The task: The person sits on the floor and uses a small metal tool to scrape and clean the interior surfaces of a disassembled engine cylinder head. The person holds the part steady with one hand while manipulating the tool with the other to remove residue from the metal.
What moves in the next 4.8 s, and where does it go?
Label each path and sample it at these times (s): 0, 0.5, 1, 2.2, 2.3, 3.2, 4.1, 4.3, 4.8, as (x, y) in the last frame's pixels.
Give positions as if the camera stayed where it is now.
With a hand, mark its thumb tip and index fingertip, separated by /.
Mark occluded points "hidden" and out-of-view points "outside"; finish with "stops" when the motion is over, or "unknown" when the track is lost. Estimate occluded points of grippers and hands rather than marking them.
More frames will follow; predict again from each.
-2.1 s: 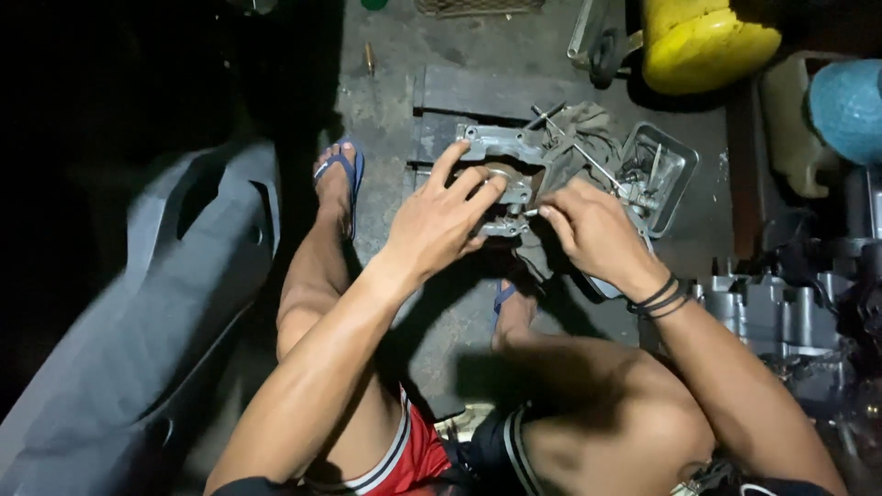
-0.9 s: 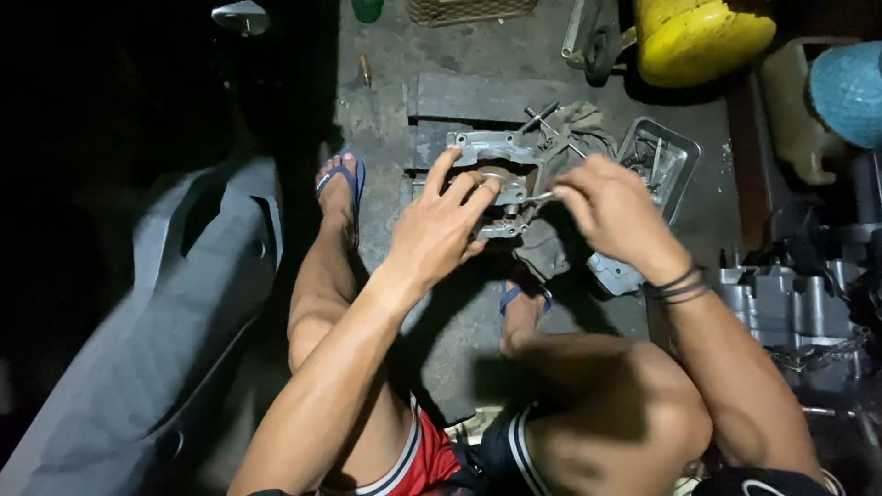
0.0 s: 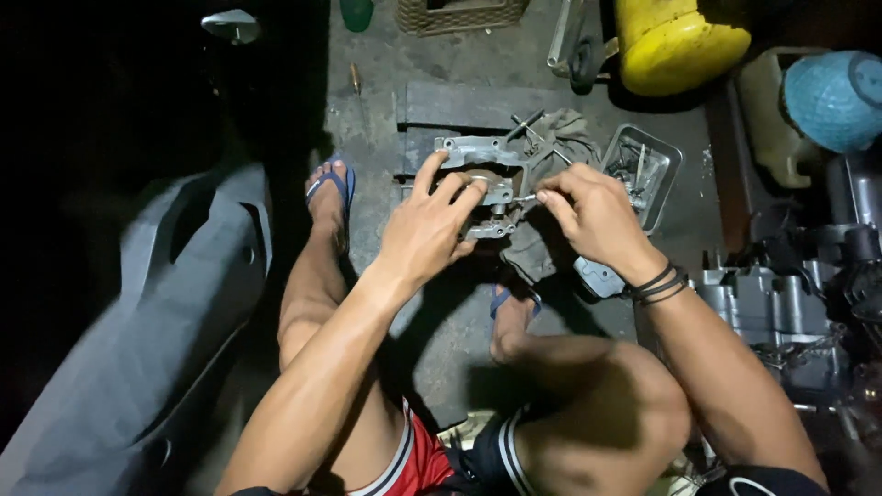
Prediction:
small metal scraper tool: (535, 197) (538, 208) (531, 215) (542, 203) (535, 208) (561, 197) (547, 211) stops
right hand: (544, 198)/(542, 188) (548, 209)/(540, 202) (535, 215)/(530, 212) (550, 199)/(544, 197) (534, 203)/(531, 205) (573, 195)/(561, 192) (555, 201)/(556, 212) (538, 222)/(552, 201) (546, 208)/(544, 213)

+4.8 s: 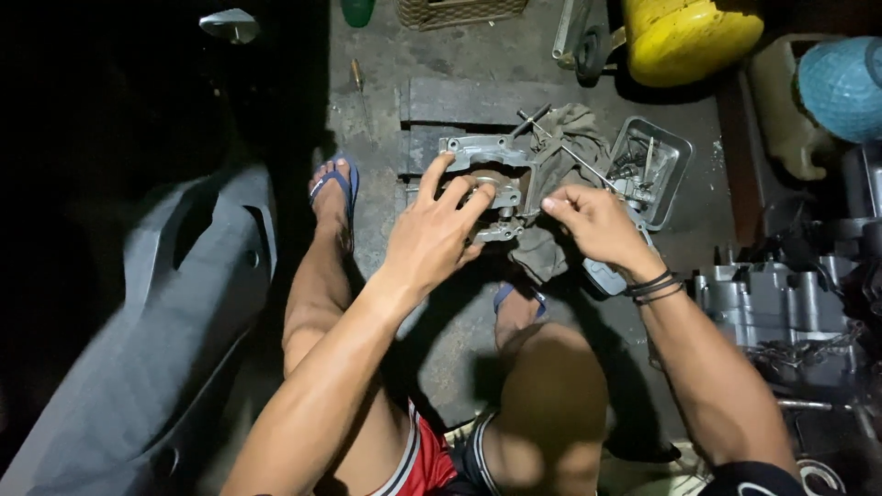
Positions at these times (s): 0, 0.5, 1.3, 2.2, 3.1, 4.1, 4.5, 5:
small metal scraper tool: (551, 205) (549, 208) (544, 209) (539, 221) (540, 203) (549, 210) (552, 216) (547, 225)
right hand: (551, 207)/(550, 212) (551, 204)/(570, 238) (542, 207)/(549, 215) (544, 226)/(542, 218) (558, 197)/(551, 204) (563, 209)/(550, 202) (559, 215)/(546, 213) (552, 220)/(541, 221)

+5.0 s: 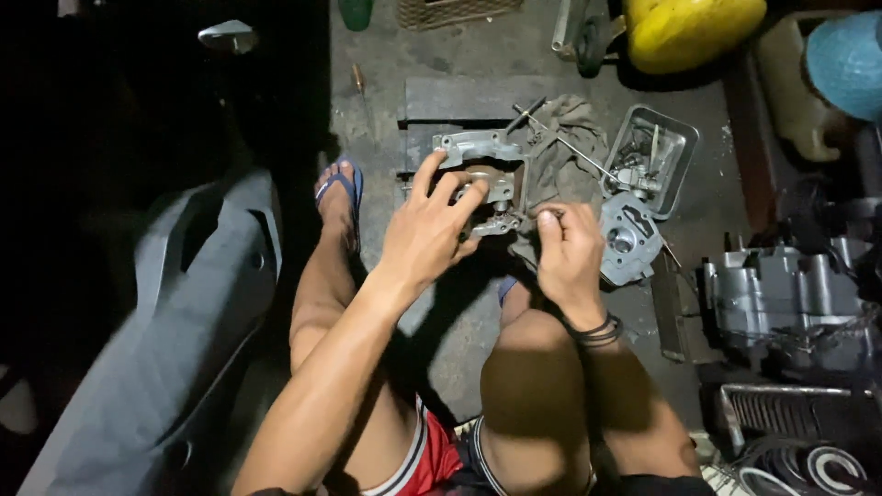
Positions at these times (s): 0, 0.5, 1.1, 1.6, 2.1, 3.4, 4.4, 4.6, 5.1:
small metal scraper tool: (540, 216) (559, 210) (548, 216) (537, 214) stops
right hand: (545, 212)/(535, 213) (564, 204)/(556, 204) (551, 212)/(540, 211) (547, 209)/(538, 208) (543, 209)/(535, 208) (548, 202)/(546, 211) (542, 196)/(542, 209) (543, 202)/(534, 211) (549, 209)/(536, 212)

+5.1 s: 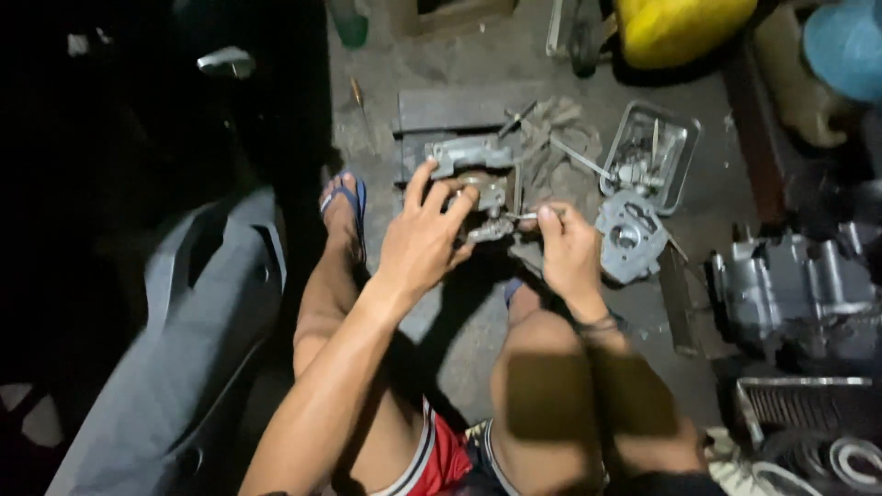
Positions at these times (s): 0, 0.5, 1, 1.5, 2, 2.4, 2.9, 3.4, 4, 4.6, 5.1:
small metal scraper tool: (533, 215) (529, 211) (523, 229) (512, 229) (503, 232) (505, 199) (515, 221) (511, 221) (514, 220) (505, 219) (498, 206)
left hand: (465, 243)/(472, 191) (459, 250)/(452, 195) (452, 253)/(440, 204) (451, 255)/(438, 205) (455, 248)/(438, 204) (455, 253)/(462, 205) (454, 245)/(456, 198) (454, 246)/(456, 198) (452, 246)/(454, 198) (452, 247)/(455, 201) (455, 250)/(460, 202)
right hand: (544, 212)/(531, 215) (538, 208)/(527, 205) (523, 231)/(527, 221) (525, 235)/(525, 233) (511, 237)/(533, 248) (512, 205)/(535, 215) (519, 217)/(537, 219) (523, 218)/(532, 221) (519, 225)/(526, 224) (509, 221)/(530, 234) (497, 216)/(520, 229)

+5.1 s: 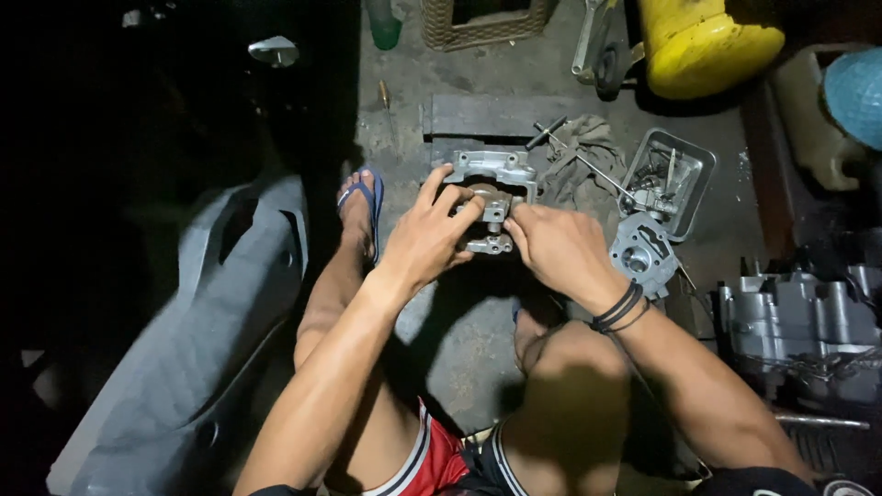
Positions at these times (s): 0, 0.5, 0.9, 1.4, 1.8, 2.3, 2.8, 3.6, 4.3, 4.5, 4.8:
small metal scraper tool: (514, 211) (527, 230) (532, 228) (533, 219) (535, 221) (544, 218) (552, 218) (533, 225) (534, 212) (533, 214) (526, 212)
right hand: (513, 221)/(534, 236) (526, 236)/(528, 228) (533, 235)/(535, 226) (545, 223)/(534, 213) (541, 215)/(532, 213) (555, 216)/(545, 212) (560, 209)/(553, 211) (541, 226)/(541, 217) (539, 215)/(546, 211) (528, 218)/(538, 208) (515, 216)/(529, 210)

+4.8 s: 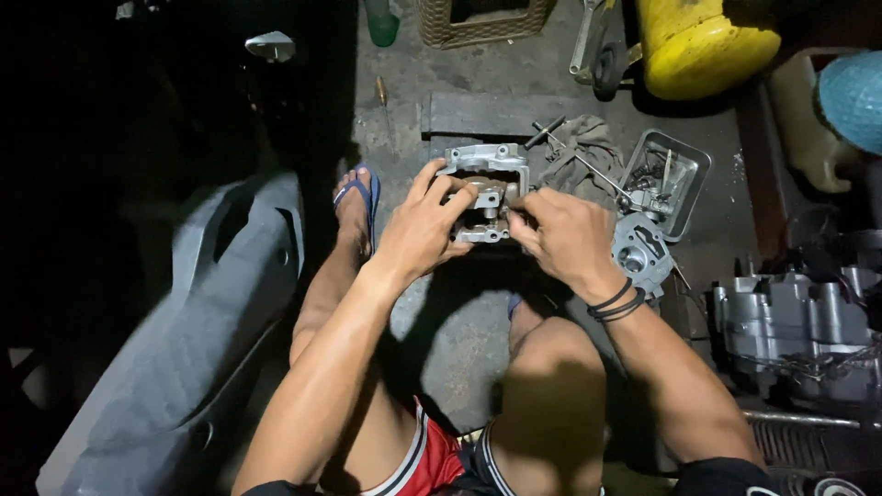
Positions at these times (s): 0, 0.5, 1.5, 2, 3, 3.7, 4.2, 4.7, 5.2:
small metal scraper tool: (520, 211) (514, 211) (521, 222) (523, 229) (524, 233) (523, 232) (520, 233) (529, 227) (532, 229)
left hand: (464, 245)/(471, 195) (464, 244)/(473, 197) (464, 246)/(479, 195) (465, 248)/(484, 199) stops
right hand: (509, 215)/(523, 209) (508, 219)/(516, 216) (538, 238)/(536, 224) (521, 235)/(534, 240) (521, 237)/(523, 230) (521, 236)/(520, 226) (520, 235)/(526, 231) (530, 230)/(533, 228) (531, 231)/(541, 229)

